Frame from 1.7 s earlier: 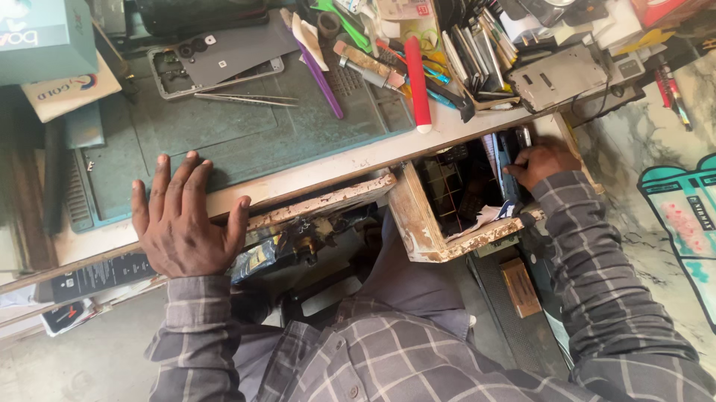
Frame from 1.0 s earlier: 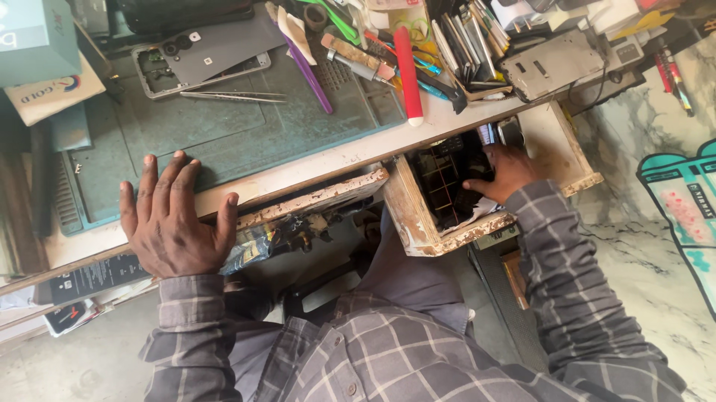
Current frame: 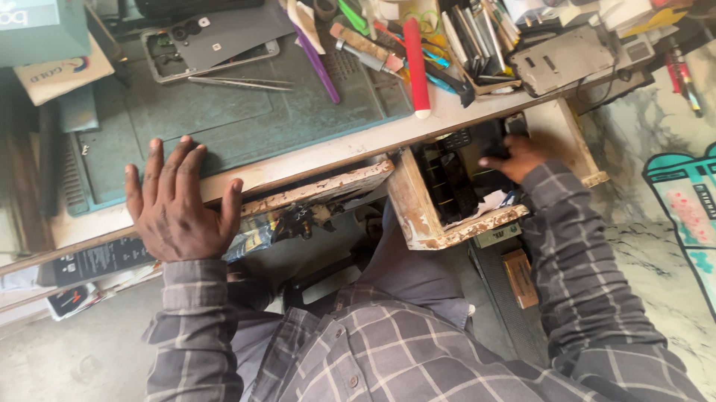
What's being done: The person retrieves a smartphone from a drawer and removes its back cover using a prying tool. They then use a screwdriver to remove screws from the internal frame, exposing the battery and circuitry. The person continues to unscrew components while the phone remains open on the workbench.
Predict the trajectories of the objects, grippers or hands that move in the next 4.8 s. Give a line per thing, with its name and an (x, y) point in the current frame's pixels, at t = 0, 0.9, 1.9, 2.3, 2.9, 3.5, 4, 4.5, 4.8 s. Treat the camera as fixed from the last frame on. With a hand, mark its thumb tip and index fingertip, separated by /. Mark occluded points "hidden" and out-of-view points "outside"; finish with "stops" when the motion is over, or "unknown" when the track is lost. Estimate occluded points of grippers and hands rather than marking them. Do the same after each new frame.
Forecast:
light blue smartphone: (498, 143) (535, 156) (334, 248) (279, 280) (281, 316) (250, 318) (247, 324) (285, 304) (299, 303)
wooden drawer with chipped paint: (494, 175) (494, 175) (494, 175) (496, 182) (487, 157) (474, 167) stops
green rubber band: hidden (540, 157) (339, 267) (292, 291) (287, 338) (266, 322) (262, 327) (283, 322) (298, 323)
left hand: (236, 174)/(201, 154) (235, 176)/(199, 149) (336, 264)/(333, 234) (272, 293)/(271, 263) (259, 319)/(299, 298) (233, 331)/(280, 294) (225, 340)/(277, 263) (249, 322)/(290, 264) (314, 348)/(321, 281)
right hand: (478, 162)/(500, 147) (525, 139)/(498, 157) (385, 255)/(375, 224) (464, 214)/(471, 181) (434, 145)/(474, 109) (310, 309)/(301, 303) (327, 287)/(313, 285) (298, 326)/(287, 317) (299, 324)/(306, 310)

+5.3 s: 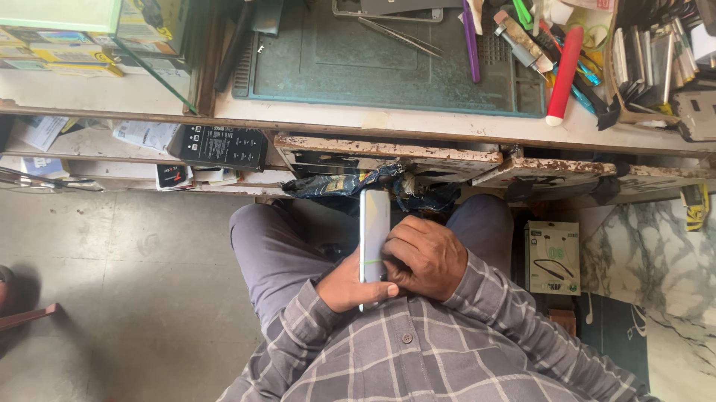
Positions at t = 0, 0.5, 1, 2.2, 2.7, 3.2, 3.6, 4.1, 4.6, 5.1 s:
light blue smartphone: (374, 248) (370, 244) (384, 236) (388, 239) (370, 245) (355, 253) stops
green rubber band: (373, 262) (370, 260) (381, 254) (433, 199) hidden hidden hidden hidden hidden hidden
grey phone back cover with frame: (397, 6) (397, 6) (397, 6) (397, 6) (397, 6) (397, 6) outside outside outside outside
left hand: (394, 290)/(399, 239) (387, 285)/(394, 238) (387, 273)/(396, 215) (373, 283)/(417, 257) (364, 287)/(392, 268) (348, 299)/(375, 243) (345, 301)/(369, 232) stops
right hand: (384, 259)/(389, 249) (381, 263)/(386, 252) (397, 263)/(398, 252) (492, 171)/(483, 174) (563, 103)/(569, 102) (526, 54)/(522, 39) (431, 10)/outside (433, 7)/outside (470, 5)/outside (457, 4)/outside

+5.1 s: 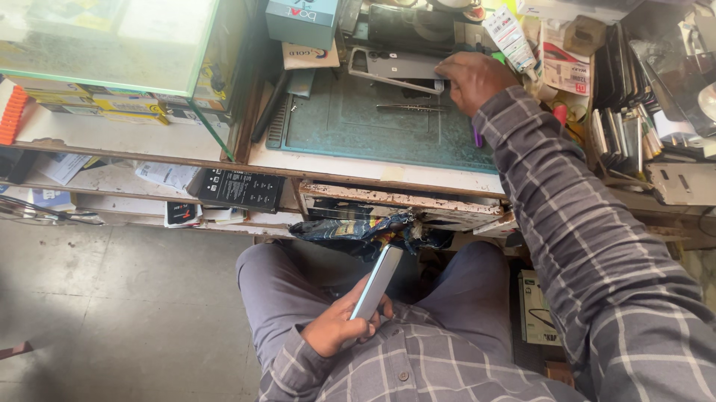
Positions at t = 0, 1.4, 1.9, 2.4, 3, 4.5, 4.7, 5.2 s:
light blue smartphone: (376, 288) (375, 289) (375, 289) (373, 286) (367, 286) (470, 166) (457, 241) (463, 184)
grey phone back cover with frame: (401, 69) (391, 73) (387, 69) (437, 47) stops
metal tweezers: (412, 107) (412, 107) (412, 107) (406, 106) (485, 85) stops
left hand: (365, 329)/(385, 267) (365, 331)/(385, 268) (365, 329)/(384, 267) (368, 323)/(383, 266) (357, 299)/(384, 292) (402, 293)/(394, 278) (407, 293)/(401, 279) (404, 321)/(409, 305)
right hand: (456, 86)/(442, 72) (428, 101)/(419, 91) (398, 97)/(402, 85) (404, 105)/(413, 100) (414, 180)/(413, 149) (462, 215)/(505, 158) (456, 274)/(488, 216) (462, 224)/(493, 168)

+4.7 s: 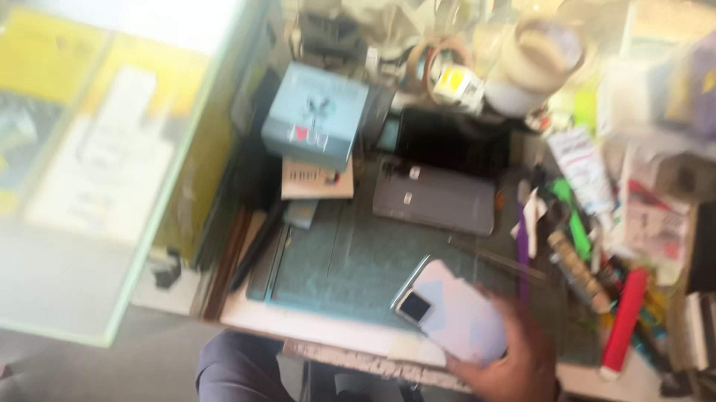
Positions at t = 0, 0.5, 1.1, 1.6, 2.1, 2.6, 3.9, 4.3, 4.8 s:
light blue smartphone: (450, 313) (459, 250) (406, 275) (392, 268) (388, 263) (390, 264) (395, 183) (391, 190) (397, 198)
metal tweezers: (498, 259) (498, 259) (498, 259) (498, 259) (498, 259) (498, 259) (481, 161) (533, 213) (522, 229)
left hand: (409, 338)/(406, 319) (402, 375)/(409, 354) (412, 303)/(399, 234) (381, 279)/(391, 227) (377, 269)/(384, 226) (387, 269)/(387, 227) (411, 197)/(348, 139) (395, 222)/(355, 154) (398, 234)/(362, 157)
right hand: (448, 348)/(482, 290) (457, 291)/(490, 235) (424, 333)/(429, 258) (435, 326)/(431, 267) (435, 319)/(432, 290) (438, 311)/(435, 298) (489, 169)/(485, 148) (511, 213)/(515, 201) (500, 224)/(506, 219)

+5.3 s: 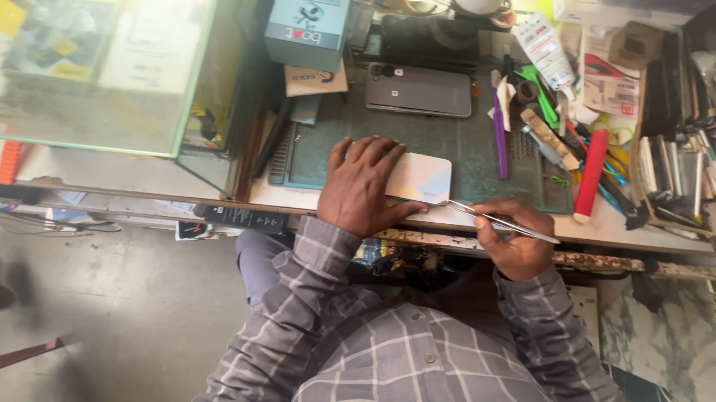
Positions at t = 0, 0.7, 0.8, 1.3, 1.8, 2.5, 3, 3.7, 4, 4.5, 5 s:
metal tweezers: (503, 222) (501, 227) (499, 226) (497, 224) (499, 223) (500, 220) (496, 218) (486, 217) (488, 216) (364, 341) (457, 217)
left hand: (426, 212)/(399, 145) (424, 209)/(398, 147) (422, 210)/(393, 149) (424, 207)/(397, 145) (426, 208)/(398, 144) (424, 209)/(398, 144) (420, 203)/(399, 143) (415, 206)/(391, 145) (418, 206)/(392, 146) (421, 198)/(393, 138) (420, 208)/(401, 139)
right hand: (479, 218)/(481, 208) (476, 216)/(476, 205) (476, 217)/(476, 205) (473, 217)/(475, 208) (472, 218)/(474, 208) (473, 216)/(475, 206) (472, 212)/(473, 199) (464, 207)/(467, 196) (470, 210)/(474, 196) (349, 375)/(343, 368) (434, 213)/(427, 204)

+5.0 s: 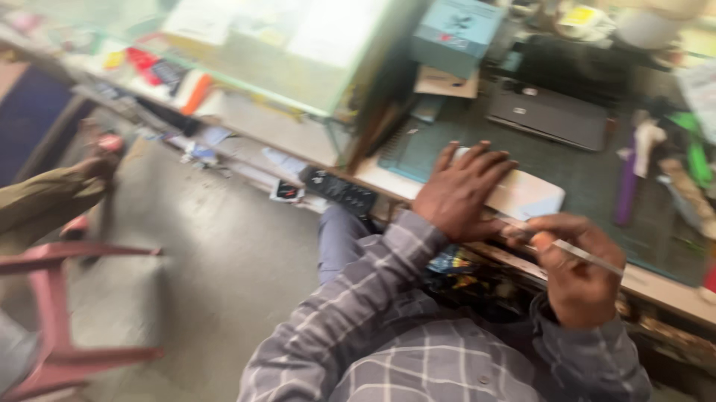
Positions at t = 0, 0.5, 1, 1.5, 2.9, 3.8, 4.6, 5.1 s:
light blue smartphone: (510, 188) (495, 185) stops
metal tweezers: (565, 246) (612, 238) (606, 250) (607, 253) (602, 259) (596, 269) (602, 265) (607, 253)
left hand: (512, 231)/(511, 159) (537, 239)/(529, 164) (534, 235)/(531, 166) (535, 234)/(531, 168) (532, 231)/(530, 168) (538, 226)/(535, 166) (533, 231)/(533, 169) (530, 231)/(532, 170)
right hand: (535, 237)/(528, 227) (589, 222)/(584, 216) (572, 230)/(571, 227) (572, 233)/(570, 231) (564, 240)/(566, 233) (560, 241)/(561, 230) (564, 242)/(563, 234) (564, 236)/(560, 232)

